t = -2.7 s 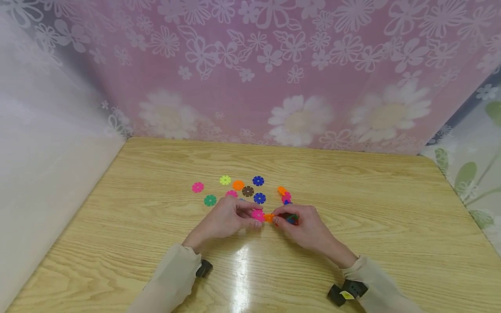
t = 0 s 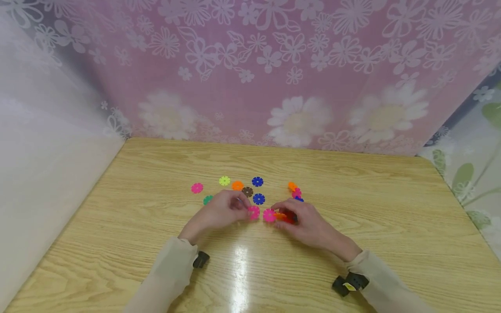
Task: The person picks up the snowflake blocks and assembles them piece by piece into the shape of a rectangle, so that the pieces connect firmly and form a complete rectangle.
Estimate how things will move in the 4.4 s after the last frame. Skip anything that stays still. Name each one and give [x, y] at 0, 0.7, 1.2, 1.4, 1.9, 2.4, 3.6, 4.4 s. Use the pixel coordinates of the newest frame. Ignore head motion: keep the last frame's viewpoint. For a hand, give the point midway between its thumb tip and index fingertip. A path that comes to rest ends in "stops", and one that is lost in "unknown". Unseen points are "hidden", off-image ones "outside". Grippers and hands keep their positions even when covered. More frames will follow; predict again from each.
orange snowflake block: hidden hidden hidden hidden hidden [227, 214] [225, 212] [242, 207]
left hand: [255, 214] [260, 213] [262, 213] [263, 213] [263, 213] [248, 207] [229, 214] [245, 209]

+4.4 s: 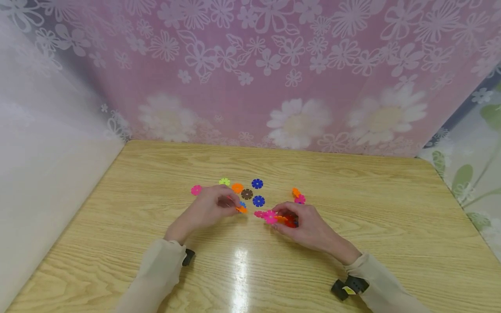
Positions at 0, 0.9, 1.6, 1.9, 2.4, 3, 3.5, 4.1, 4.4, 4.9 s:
multicolored snowflake block assembly: [294, 219] [294, 219] [295, 220] [298, 222] [296, 222] [296, 222] [296, 222] [298, 211] stops
pink snowflake block: [271, 217] [271, 216] [269, 221] [268, 226] [267, 226] [267, 226] [267, 226] [265, 226] [267, 227] [271, 229]
pink snowflake block: [260, 214] [260, 214] [258, 220] [258, 225] [256, 226] [256, 226] [256, 226] [255, 227] [257, 231] [260, 231]
orange snowflake block: [241, 210] [248, 212] [248, 212] [245, 212] [244, 211] [243, 207] [242, 207] [244, 208] [246, 211] [249, 217]
left hand: [244, 211] [251, 215] [250, 216] [248, 216] [248, 215] [245, 209] [246, 209] [247, 209] [249, 211] [254, 214]
right hand: [278, 220] [278, 220] [279, 221] [283, 221] [300, 203] [281, 217] [278, 209] [267, 227] [268, 232] [270, 233]

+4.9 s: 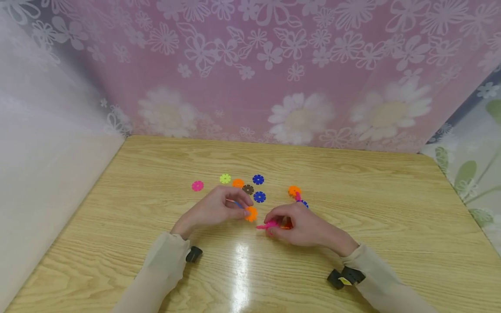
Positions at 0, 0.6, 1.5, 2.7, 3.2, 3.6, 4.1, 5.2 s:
multicolored snowflake block assembly: [302, 207] [301, 208] [301, 220] stops
pink snowflake block: [272, 225] [273, 230] [283, 228] [281, 226] [280, 225] [280, 229] [279, 234] [281, 235]
pink snowflake block: [261, 227] [262, 234] [273, 233] [271, 230] [270, 229] [269, 233] [269, 238] [270, 237]
orange snowflake block: [250, 214] [253, 219] [261, 222] [260, 227] [259, 228] [258, 229] [259, 230] [258, 220]
left hand: [255, 210] [259, 215] [264, 219] [264, 223] [262, 224] [261, 225] [262, 226] [261, 217]
right hand: [271, 230] [274, 233] [282, 234] [280, 231] [280, 230] [279, 231] [280, 233] [285, 223]

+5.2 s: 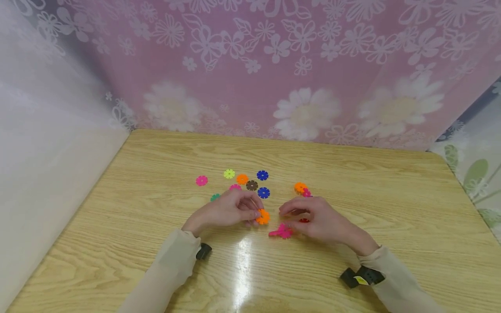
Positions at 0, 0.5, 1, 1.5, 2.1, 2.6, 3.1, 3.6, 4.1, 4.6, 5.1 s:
multicolored snowflake block assembly: [305, 219] [316, 218] [315, 211] [316, 207] [314, 207] [309, 204] [308, 202] [306, 200] [304, 200] [303, 202] [299, 207]
pink snowflake block: [285, 231] [285, 231] [315, 244] [315, 243] [315, 244] [313, 241] [305, 239] [303, 237] [302, 237] [290, 238] [276, 240]
pink snowflake block: [274, 234] [274, 234] [315, 256] [315, 255] [316, 256] [315, 251] [306, 250] [305, 248] [303, 248] [287, 249] [272, 250]
orange snowflake block: [262, 217] [261, 215] [260, 210] [262, 203] [264, 195] [265, 186] [268, 182] stops
left hand: [266, 214] [265, 212] [262, 207] [265, 204] [266, 198] [268, 190] [270, 187] stops
right hand: [289, 220] [318, 203] [306, 198] [295, 190] [287, 190] [285, 182] [286, 180] [285, 177] stops

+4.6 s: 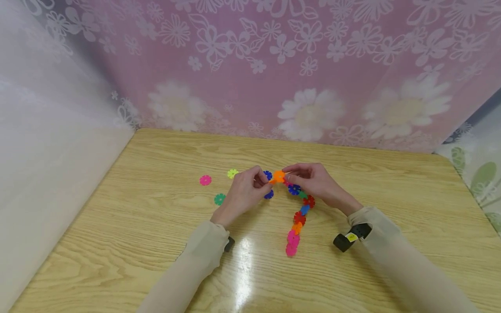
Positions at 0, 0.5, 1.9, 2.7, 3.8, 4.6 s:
multicolored snowflake block assembly: [308, 203] [303, 208] [302, 222] [304, 227] [303, 227] [301, 231]
pink snowflake block: [294, 239] [280, 240] [266, 241] [264, 237] [263, 238] [260, 236]
pink snowflake block: [291, 250] [275, 251] [258, 247] [254, 241] [253, 242] [249, 238]
orange snowflake block: [272, 181] [272, 180] [286, 186] [292, 191] stops
dark blue snowflake block: [268, 194] [268, 194] hidden [268, 193] [282, 190] [284, 191]
left hand: [274, 185] [274, 184] [287, 190] [273, 194] [285, 188] [289, 188]
right hand: [289, 174] [290, 174] [301, 183] [308, 187] [307, 188] [300, 190]

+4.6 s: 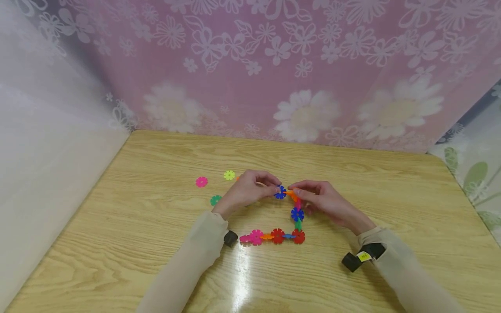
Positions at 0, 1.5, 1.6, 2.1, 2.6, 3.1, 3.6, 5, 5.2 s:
light blue snowflake block: hidden [258, 190] [263, 191] [269, 191] stops
left hand: [285, 188] [263, 193] [267, 193] [274, 194] [275, 194] [275, 193] [275, 194] [258, 189] [259, 190]

